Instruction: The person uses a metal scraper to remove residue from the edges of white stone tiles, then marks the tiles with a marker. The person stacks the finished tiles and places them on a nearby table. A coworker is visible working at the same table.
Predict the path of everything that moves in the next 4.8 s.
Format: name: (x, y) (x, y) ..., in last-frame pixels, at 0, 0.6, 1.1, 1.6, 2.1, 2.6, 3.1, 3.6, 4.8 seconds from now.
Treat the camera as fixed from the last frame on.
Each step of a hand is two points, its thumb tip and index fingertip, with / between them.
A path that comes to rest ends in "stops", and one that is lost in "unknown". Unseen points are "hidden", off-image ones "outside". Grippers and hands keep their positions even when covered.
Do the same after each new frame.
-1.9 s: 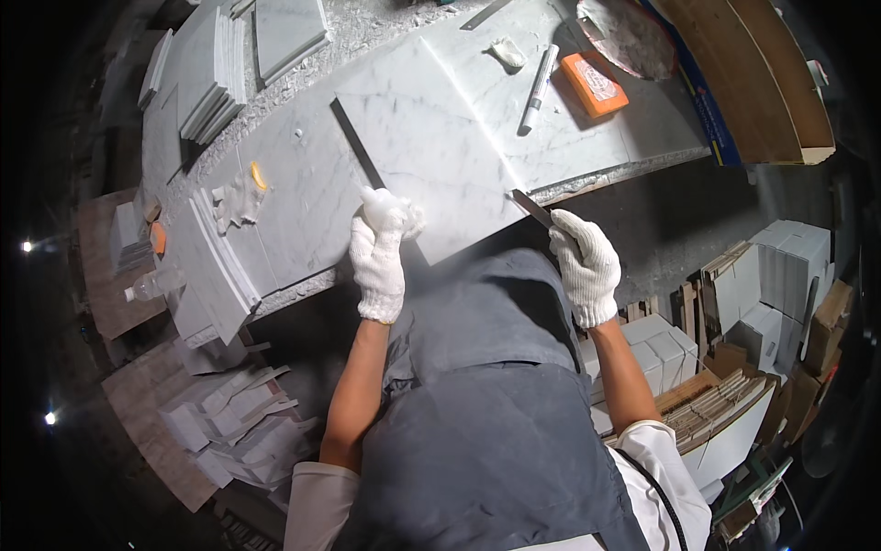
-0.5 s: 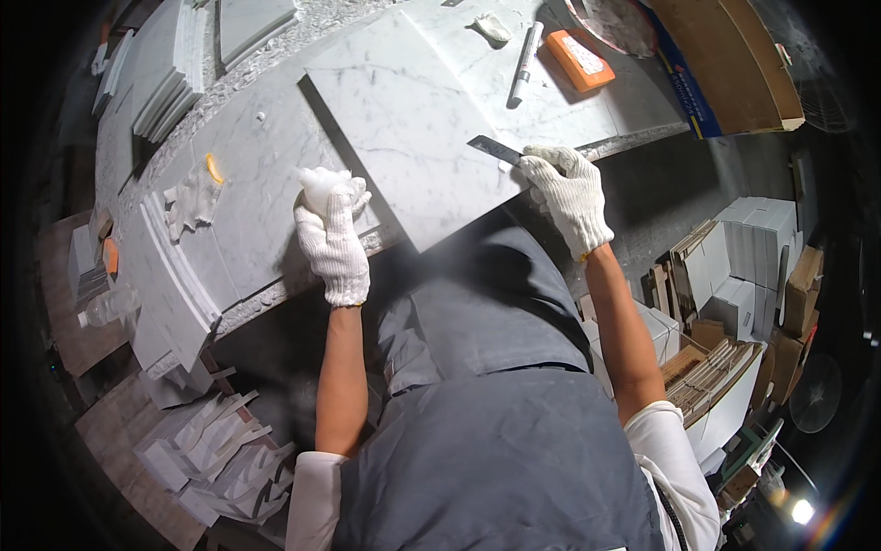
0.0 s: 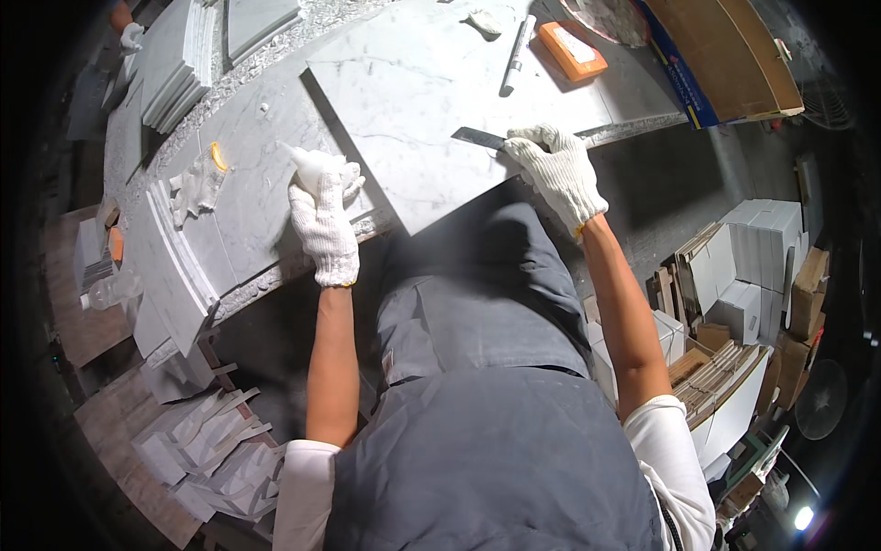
metal scraper blade: (482, 139) (480, 136) (565, 172) (568, 170) (566, 176) (563, 177) (562, 178) (562, 179) (561, 168)
small white squeeze bottle: (315, 167) (305, 169) (418, 160) (439, 156) (443, 154) (445, 153) (445, 153) (446, 153) (283, 165)
left hand: (328, 168)/(318, 161) (320, 170)/(310, 162) (405, 182)/(407, 138) (410, 188)/(435, 141) (407, 179)/(440, 138) (411, 175)/(443, 138) (412, 174)/(443, 140) (411, 173)/(444, 141) (296, 166)/(267, 164)
right hand: (509, 144)/(512, 141) (510, 138)/(511, 137) (587, 189)/(576, 189) (590, 189)/(581, 185) (590, 192)/(578, 191) (586, 192)/(577, 186) (585, 195)/(575, 187) (583, 196)/(574, 188) (576, 204)/(562, 177)

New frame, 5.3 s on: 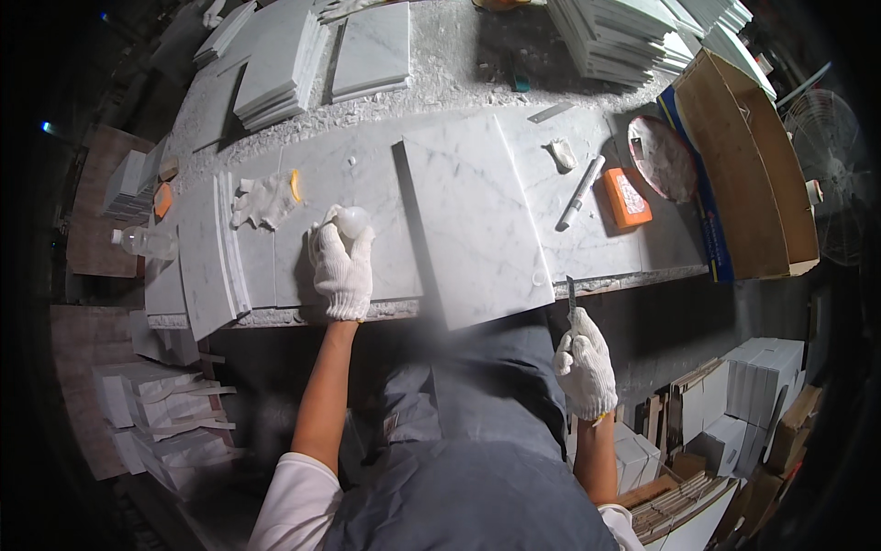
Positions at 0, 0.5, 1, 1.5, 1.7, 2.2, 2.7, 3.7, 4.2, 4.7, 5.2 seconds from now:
metal scraper blade: (571, 299) (578, 293) (589, 300) (596, 297) (599, 297) (625, 295) (622, 287) (520, 255) (519, 258) (521, 265) (517, 260)
left hand: (366, 232)/(334, 212) (373, 258)/(331, 236) (537, 297)/(544, 241) (532, 309)/(539, 266) (533, 317)/(544, 274) (531, 338)/(544, 287) (535, 337)/(533, 286) (501, 332)/(517, 324) stops
right hand: (572, 339)/(563, 312) (579, 329)/(569, 306) (591, 333)/(580, 312) (594, 333)/(584, 311) (596, 334)/(588, 312) (616, 334)/(615, 313) (618, 321)/(620, 295) (556, 272)/(545, 254) (554, 272)/(541, 257) (558, 277)/(544, 259) (557, 268)/(540, 252)

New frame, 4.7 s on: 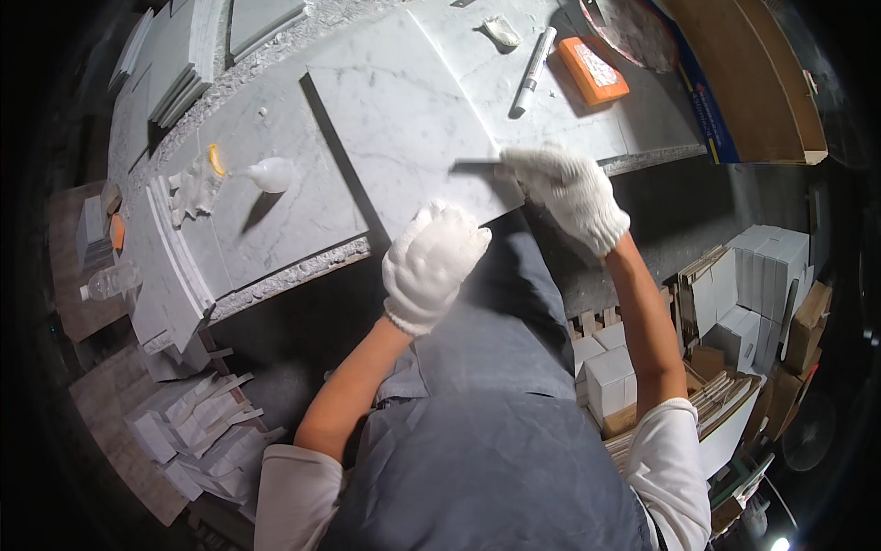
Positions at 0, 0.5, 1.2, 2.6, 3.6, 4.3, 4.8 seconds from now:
metal scraper blade: (478, 169) (472, 164) (612, 205) (574, 252) (524, 192) (484, 173) (549, 183)
left hand: (466, 243)/(483, 234) (468, 245)/(482, 240) (561, 335)/(574, 306) (538, 336)/(530, 321) (486, 364)/(492, 332) (521, 354)/(525, 328) (532, 348)/(539, 323)
right hand: (526, 174)/(505, 157) (523, 164)/(497, 149) (612, 241)/(608, 214) (570, 270)/(566, 266) (547, 228)/(546, 204) (528, 182)/(510, 163) (583, 202)/(569, 182)

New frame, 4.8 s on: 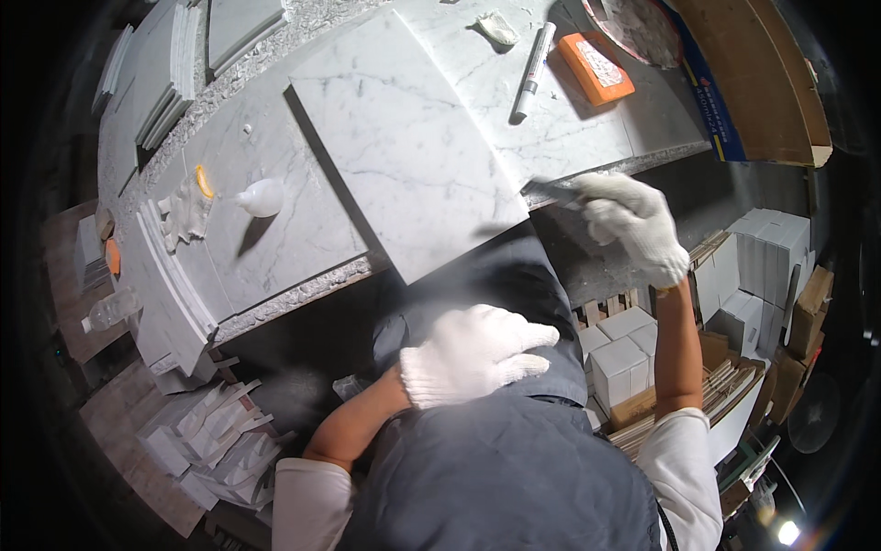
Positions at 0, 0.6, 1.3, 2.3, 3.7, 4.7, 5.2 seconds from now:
metal scraper blade: (553, 191) (685, 58) (674, 53) stops
white paint marker: (534, 72) (536, 65) (562, 114) (689, 246) (572, 220) (623, 249) (601, 281)
left hand: (541, 363)/(547, 335) (532, 152)/(532, 116) (506, 177)/(499, 132) (506, 324)/(505, 360) (498, 284)/(479, 253) (511, 246)/(511, 199) (505, 283)/(493, 248)
right hand: (589, 210)/(574, 188) (704, 73)/(708, 63) (576, 210)/(558, 177) (678, 227)/(643, 239) (523, 206)/(530, 186) (594, 220)/(590, 207) (588, 267)/(558, 251)

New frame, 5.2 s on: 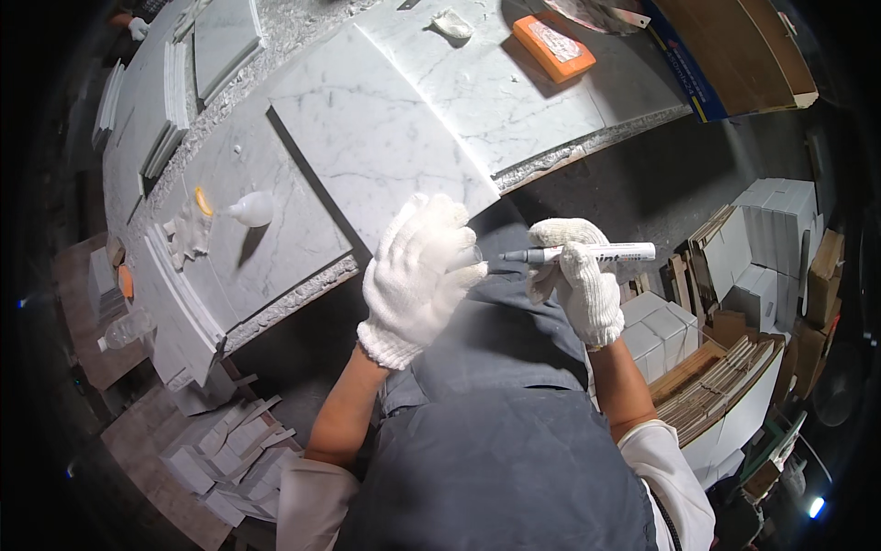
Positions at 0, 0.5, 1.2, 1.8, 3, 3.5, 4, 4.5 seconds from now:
white paint marker: (578, 253) (575, 269) (495, 62) (487, 78) stops
white marble tile: (377, 138) (377, 138) (377, 138) (371, 142) (374, 141) (354, 113) (274, 71) outside
left hand: (480, 265)/(465, 232) (496, 289)/(488, 259) (513, 275)/(505, 219) (419, 288)/(415, 275) (361, 243)/(369, 241) (285, 279)/(290, 270) (248, 260)/(224, 259) (252, 264)/(230, 264)
right hand: (561, 240)/(534, 230) (529, 265)/(512, 253) (495, 101)/(518, 70) (472, 231)/(469, 180) (485, 186)/(474, 164) (423, 143)/(415, 158) (323, 88)/(331, 84) outside

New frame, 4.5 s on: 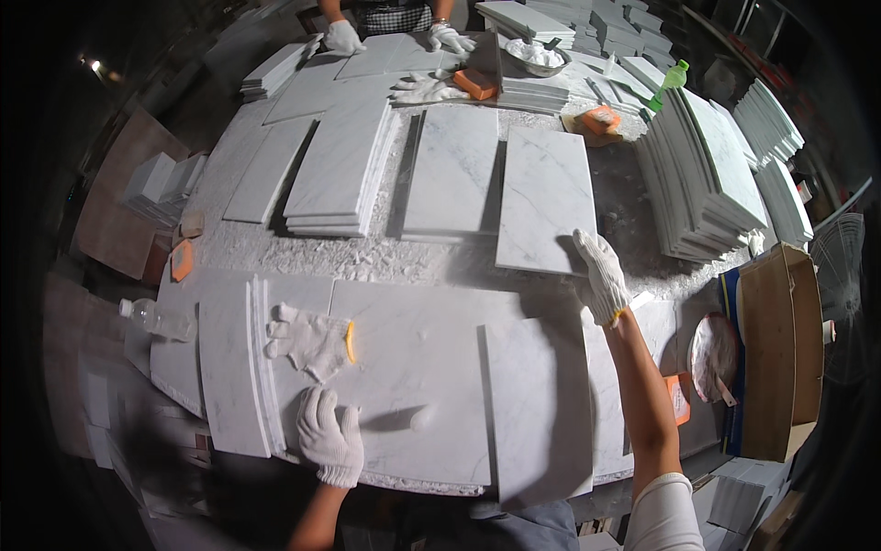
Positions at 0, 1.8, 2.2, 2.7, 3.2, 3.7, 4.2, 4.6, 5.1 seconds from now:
white marble tile: (546, 201) (540, 177) (540, 177) (508, 153) (352, 142) (344, 145) stops
left hand: (352, 410)/(331, 396) (349, 414)/(330, 400) (349, 414)/(331, 399) (356, 415)/(336, 400) (352, 414)/(334, 400) (352, 408)/(333, 394) (365, 487)/(357, 476) (560, 435)/(564, 391) (575, 533)/(594, 486)
right hand: (575, 234)/(571, 237) (570, 205)/(564, 209) (568, 207)/(561, 210) (545, 191)/(541, 201) (369, 157)/(364, 164) (444, 152)/(456, 172) (630, 462)/(626, 453) (592, 510)/(589, 500) (598, 509)/(601, 497)

